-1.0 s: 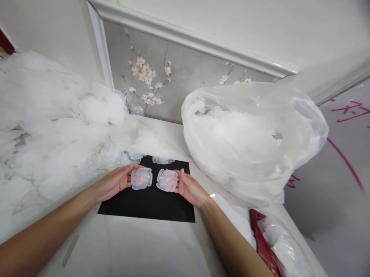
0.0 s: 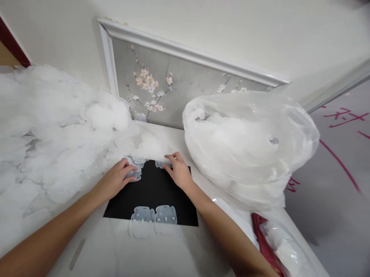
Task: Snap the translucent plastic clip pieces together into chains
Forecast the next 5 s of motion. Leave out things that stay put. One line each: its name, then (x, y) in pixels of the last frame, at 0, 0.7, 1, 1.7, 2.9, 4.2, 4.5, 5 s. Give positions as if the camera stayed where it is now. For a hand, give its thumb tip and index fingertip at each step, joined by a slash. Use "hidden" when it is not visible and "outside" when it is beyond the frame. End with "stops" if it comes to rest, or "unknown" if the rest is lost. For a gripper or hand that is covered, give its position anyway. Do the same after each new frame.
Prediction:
translucent plastic clip piece: (134, 172) (133, 175) (137, 182) (140, 180) (144, 193) (144, 217) stops
translucent plastic clip piece: (163, 162) (161, 168) (166, 181) (165, 181) (164, 188) (167, 215) stops
left hand: (136, 176)/(138, 173) (132, 182)/(128, 186) (137, 169)/(133, 175) (136, 165)/(145, 169) (144, 189)/(143, 194) (144, 188)/(148, 187) (138, 183)/(142, 182) (139, 178)/(143, 183)
right hand: (165, 165)/(163, 159) (163, 175)/(160, 175) (168, 169)/(171, 174) (173, 166)/(166, 171) (163, 185)/(162, 188) (164, 189)/(163, 181) (164, 178)/(162, 179) (177, 167)/(171, 172)

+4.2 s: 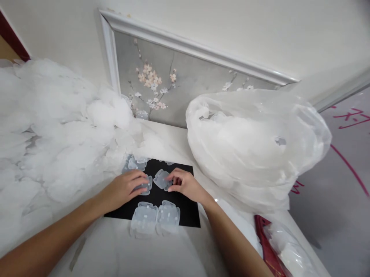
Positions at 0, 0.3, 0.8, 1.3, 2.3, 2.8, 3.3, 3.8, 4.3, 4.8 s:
translucent plastic clip piece: (143, 185) (142, 184) (142, 184) (143, 183) (143, 176) (143, 178) (145, 181) (145, 219) stops
translucent plastic clip piece: (163, 180) (164, 177) (168, 180) (168, 180) (163, 172) (164, 177) (166, 182) (172, 216) stops
translucent plastic clip piece: hidden hidden hidden hidden hidden hidden hidden hidden (165, 170) (164, 179)
left hand: (145, 188)/(149, 186) (139, 182)/(143, 181) (140, 177)/(144, 182) (142, 178)/(140, 188) (138, 183)/(146, 165) (138, 168)/(148, 166) (136, 162)/(151, 170) (141, 173)/(144, 173) (142, 181)/(140, 187) (141, 168)/(145, 163)
right hand: (165, 188)/(165, 181) (166, 177)/(163, 178) (179, 166)/(173, 171) (167, 176)/(166, 183) (167, 179)/(164, 169) (169, 175)/(163, 174) (178, 164)/(163, 176) (171, 177)/(165, 173) (168, 173)/(164, 171) (165, 179)/(168, 175)

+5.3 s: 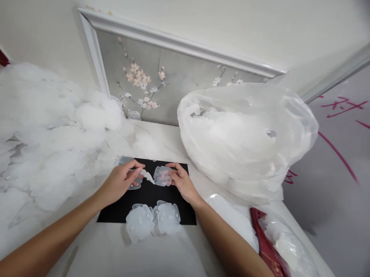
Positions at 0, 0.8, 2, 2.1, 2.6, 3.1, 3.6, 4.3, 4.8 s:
translucent plastic clip piece: (147, 175) (141, 180) (142, 181) (142, 181) (144, 177) (144, 212) stops
translucent plastic clip piece: (163, 176) (164, 178) (163, 176) (163, 176) (163, 181) (167, 221) stops
translucent plastic clip piece: (134, 180) (134, 180) (134, 180) (134, 180) (134, 180) (134, 180) (126, 177) (148, 177) (154, 174)
translucent plastic clip piece: hidden hidden hidden hidden hidden (118, 175) (114, 173) (120, 173) (129, 178)
left hand: (142, 168)/(144, 173) (133, 167)/(140, 165) (136, 187)/(145, 170) (136, 188)/(145, 171) (139, 177)/(139, 179) (142, 200)/(149, 196) (117, 180)/(122, 165) (125, 166)/(123, 170) (117, 158)/(135, 164)
right hand: (168, 170)/(167, 168) (170, 173)/(164, 167) (167, 179)/(163, 166) (167, 179)/(162, 167) (165, 172)/(165, 174) (167, 205)/(162, 199) (131, 180)/(131, 184) (160, 164)/(154, 169) (164, 164)/(158, 167)

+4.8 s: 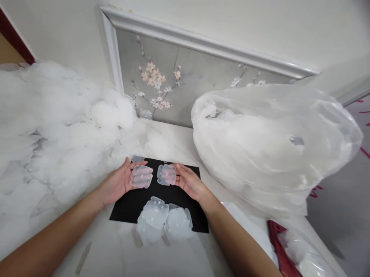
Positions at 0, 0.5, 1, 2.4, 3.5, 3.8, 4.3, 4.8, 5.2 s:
translucent plastic clip piece: (166, 175) (168, 177) (167, 177) (160, 183) (159, 195) (157, 195) (176, 213) stops
translucent plastic clip piece: (142, 177) (141, 177) (141, 175) (148, 171) (145, 172) (146, 173) (157, 212) stops
translucent plastic clip piece: hidden hidden hidden hidden hidden hidden hidden (112, 163) (119, 159)
translucent plastic clip piece: hidden hidden hidden hidden (136, 158) (136, 158) (136, 158) (135, 155) (158, 172)
left hand: (129, 155)/(146, 163) (140, 164)/(146, 164) (135, 183)/(145, 161) (134, 159)/(147, 166) (130, 159)/(146, 162) (131, 159)/(146, 162) (157, 208)/(163, 195) (110, 175)/(112, 162) (115, 156)/(106, 164)
right hand: (177, 164)/(170, 167) (168, 181)/(169, 170) (171, 171)/(174, 173) (166, 182)/(168, 182) (161, 190)/(164, 190) (158, 196)/(159, 196) (175, 207)/(174, 205) (137, 159)/(135, 160) (162, 168)/(162, 167)

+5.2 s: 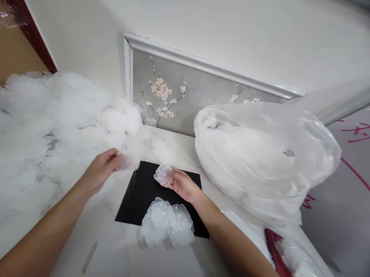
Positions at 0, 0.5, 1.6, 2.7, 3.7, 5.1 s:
translucent plastic clip piece: (127, 162) (149, 179) (151, 184) (158, 208) (158, 213) (158, 213)
translucent plastic clip piece: (164, 175) (170, 182) (170, 180) (177, 207) (179, 216) (179, 216)
left hand: (128, 157)/(118, 164) (144, 163)/(152, 170) (150, 169)/(156, 177) (159, 199)/(156, 205) (129, 161)/(131, 166) (148, 177)/(147, 182)
right hand: (169, 171)/(167, 171) (181, 167)/(170, 173) (178, 185)/(170, 179) (175, 203)/(175, 200) (171, 163)/(170, 165) (178, 158)/(174, 162)

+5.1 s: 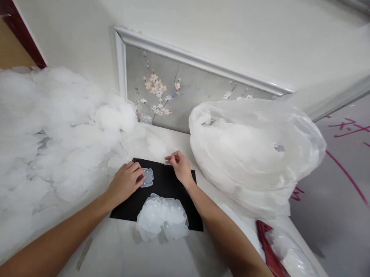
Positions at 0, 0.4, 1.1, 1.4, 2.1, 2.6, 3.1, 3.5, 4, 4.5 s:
translucent plastic clip piece: (145, 178) (144, 178) (144, 178) (145, 178) (141, 172) (143, 175) (143, 177) (144, 177) (152, 215) (152, 215)
translucent plastic clip piece: hidden hidden (164, 162) (163, 173) (166, 170) (164, 173) (166, 180) (167, 179) (174, 212) (174, 212)
left hand: (143, 175)/(142, 180) (141, 170)/(142, 173) (140, 171)/(142, 174) (143, 174)/(144, 176) (144, 171)/(143, 172) (135, 181)/(147, 164) (138, 177)/(148, 165) (140, 169)/(149, 165) (143, 188)/(155, 181) (122, 165)/(123, 168)
right hand: (173, 156)/(169, 159) (165, 162)/(163, 165) (170, 162)/(170, 165) (180, 171)/(177, 171) (166, 169)/(165, 170) (168, 180)/(165, 170) (161, 184)/(166, 175) (169, 167)/(169, 177) (172, 177)/(167, 180) (158, 151)/(155, 151)

